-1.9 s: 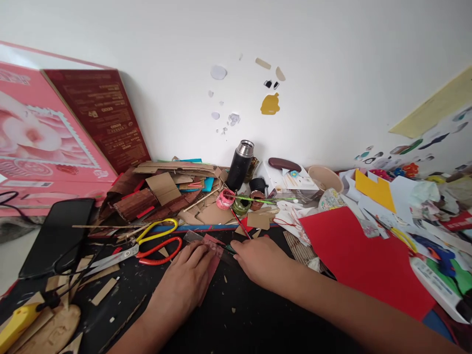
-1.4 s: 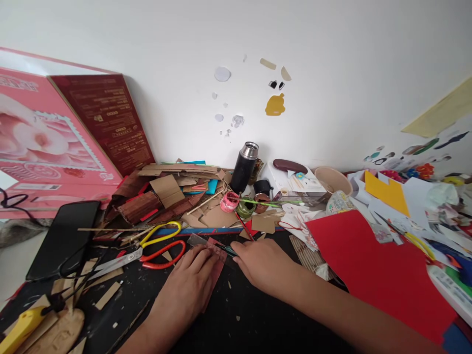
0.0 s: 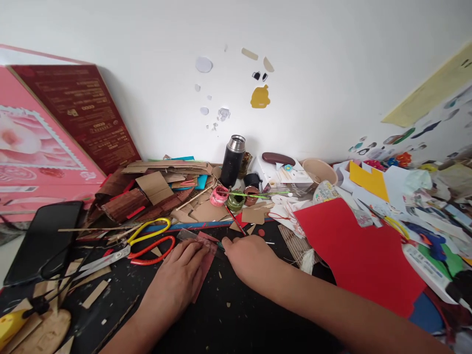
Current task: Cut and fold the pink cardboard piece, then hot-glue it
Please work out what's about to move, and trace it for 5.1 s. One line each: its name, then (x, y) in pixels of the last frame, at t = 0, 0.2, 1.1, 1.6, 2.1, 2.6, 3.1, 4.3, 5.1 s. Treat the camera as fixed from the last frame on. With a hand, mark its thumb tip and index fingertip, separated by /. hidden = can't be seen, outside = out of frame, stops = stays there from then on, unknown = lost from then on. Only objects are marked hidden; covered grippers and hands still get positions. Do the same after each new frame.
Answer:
pink cardboard piece with brown back: (205, 262) (205, 262) (202, 265) (197, 266) (194, 267) (211, 274) (211, 268) (210, 270) (194, 223)
dark green utility knife: (222, 247) (230, 248) (236, 239) (236, 248) (226, 253) (233, 246) (232, 247) (229, 254) (231, 246)
metal ruler: (202, 243) (204, 244) (214, 263) (217, 263) (211, 254) (227, 232) stops
left hand: (201, 262)/(213, 250) (200, 262)/(212, 248) (203, 260)/(210, 248) (189, 281)/(186, 246) (195, 283)/(188, 246) (190, 298)/(218, 270) (198, 290)/(229, 263) (198, 261)/(190, 247) (185, 241)/(179, 231)
right hand: (234, 251)/(228, 245) (232, 255)/(232, 252) (239, 247)/(231, 246) (232, 261)/(229, 244) (223, 282)/(224, 242) (233, 261)/(229, 241) (234, 262)/(228, 243) (235, 267)/(225, 245) (223, 258)/(218, 240)

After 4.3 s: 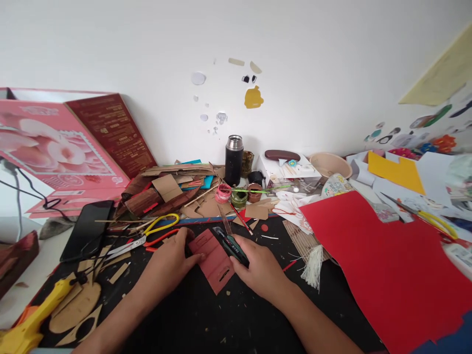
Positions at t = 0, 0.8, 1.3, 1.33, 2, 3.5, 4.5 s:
pink cardboard piece with brown back: (212, 261) (195, 214) (195, 219) (196, 220) (208, 226) (210, 229) (207, 233)
dark green utility knife: (233, 248) (232, 241) (232, 277) stops
left hand: (201, 251)/(195, 239) (186, 229)/(182, 221) (189, 234)/(191, 230) (190, 235)/(192, 231) (192, 238)/(196, 236) (193, 245)/(194, 240) (191, 248)/(194, 244)
right hand: (234, 258)/(226, 237) (222, 248)/(219, 232) (198, 223)/(202, 241) (198, 223)/(201, 243) (201, 233)/(211, 259) (198, 243)/(217, 260) (198, 245)/(215, 262)

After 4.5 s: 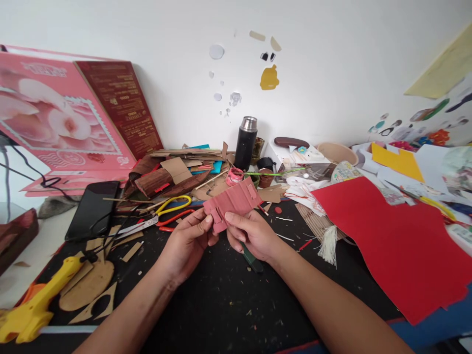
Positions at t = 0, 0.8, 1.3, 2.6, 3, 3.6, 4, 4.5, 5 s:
pink cardboard piece with brown back: (232, 205) (231, 205) (231, 205) (211, 237) (211, 239) (199, 239) (195, 240) (207, 249) (212, 234)
dark green utility knife: (251, 259) (251, 259) (251, 259) (251, 259) (251, 259) (238, 239) (241, 240) (245, 234) (250, 244)
left hand: (218, 217)/(217, 216) (215, 212)/(211, 214) (207, 205)/(211, 208) (224, 215)/(221, 212) (226, 217)/(219, 215) (207, 214)/(203, 207) (203, 216)/(201, 209) (211, 221)/(209, 204) (219, 257)/(227, 238)
right hand: (226, 214)/(239, 234) (225, 213)/(246, 237) (228, 212)/(244, 234) (226, 209)/(230, 216) (224, 213)/(227, 217) (218, 231)/(224, 216) (228, 231)/(228, 217) (236, 226)/(235, 219) (239, 233)/(243, 238)

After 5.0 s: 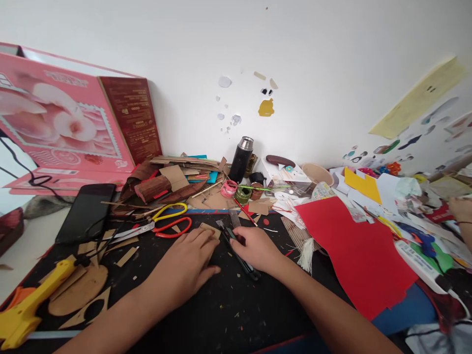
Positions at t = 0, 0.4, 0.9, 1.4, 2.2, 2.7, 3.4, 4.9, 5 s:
dark green utility knife: (239, 252) (247, 248) (231, 235) (226, 233) (223, 233) (222, 232) (226, 236) (221, 232) (220, 231)
left hand: (211, 264)/(219, 245) (202, 262)/(211, 248) (203, 261)/(209, 245) (204, 260)/(210, 245) (205, 260)/(211, 245) (205, 261)/(209, 248) stops
right hand: (230, 241)/(233, 246) (236, 234)/(236, 242) (230, 245)/(226, 238) (228, 243)/(226, 233) (228, 243)/(227, 235) (233, 241)/(230, 237) (239, 246)/(234, 241) (234, 240)/(229, 236) (236, 242)/(229, 236)

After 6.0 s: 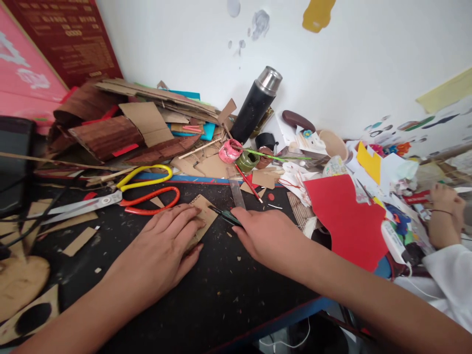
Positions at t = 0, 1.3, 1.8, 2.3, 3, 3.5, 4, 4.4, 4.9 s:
pink cardboard piece with brown back: (201, 218) (200, 218) (201, 217) (201, 217) (201, 217) (201, 218) (200, 218) (191, 217) (202, 226)
dark green utility knife: (229, 217) (222, 214) (222, 214) (221, 212) (222, 213) (226, 215) (230, 219) (225, 215) (225, 218)
left hand: (199, 245)/(202, 227) (198, 245)/(202, 227) (197, 245)/(201, 228) (198, 244)/(201, 227) (198, 244)/(202, 227) (198, 244)/(201, 228) (198, 244)/(203, 228) (203, 244)/(194, 219) (201, 256)/(209, 246)
right hand: (236, 227)/(235, 219) (231, 224)/(230, 218) (229, 224)/(229, 218) (231, 222)/(229, 217) (234, 223)/(231, 217) (241, 227)/(236, 222) (234, 231)/(234, 221) (221, 227)/(223, 229) (214, 221)/(218, 224)

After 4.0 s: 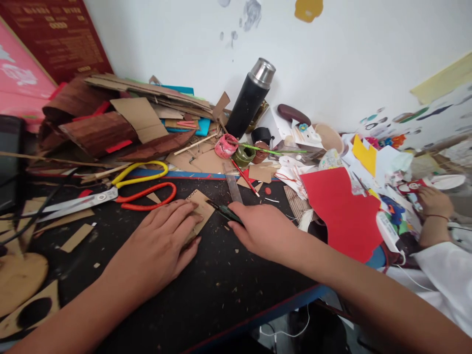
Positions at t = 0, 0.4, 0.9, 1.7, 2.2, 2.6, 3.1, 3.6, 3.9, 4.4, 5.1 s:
pink cardboard piece with brown back: (198, 212) (189, 212) (200, 220) (203, 224) (201, 216) stops
dark green utility knife: (228, 213) (222, 209) (222, 212) (233, 207) (233, 212) (235, 220) (232, 221) (232, 222) (229, 221) stops
left hand: (196, 238)/(201, 222) (201, 238)/(191, 214) (199, 248)/(207, 239) (203, 253)/(218, 232) (199, 247)/(204, 243) (200, 243)/(207, 224) (199, 241)/(208, 220) stops
right hand: (232, 224)/(232, 215) (218, 221)/(220, 223) (212, 215)/(216, 218) (231, 217)/(226, 212) (228, 222)/(222, 213) (234, 228)/(228, 219) (233, 230)/(229, 221) (234, 231)/(231, 223) (233, 230)/(232, 224) (240, 232)/(236, 225) (236, 232)/(236, 226)

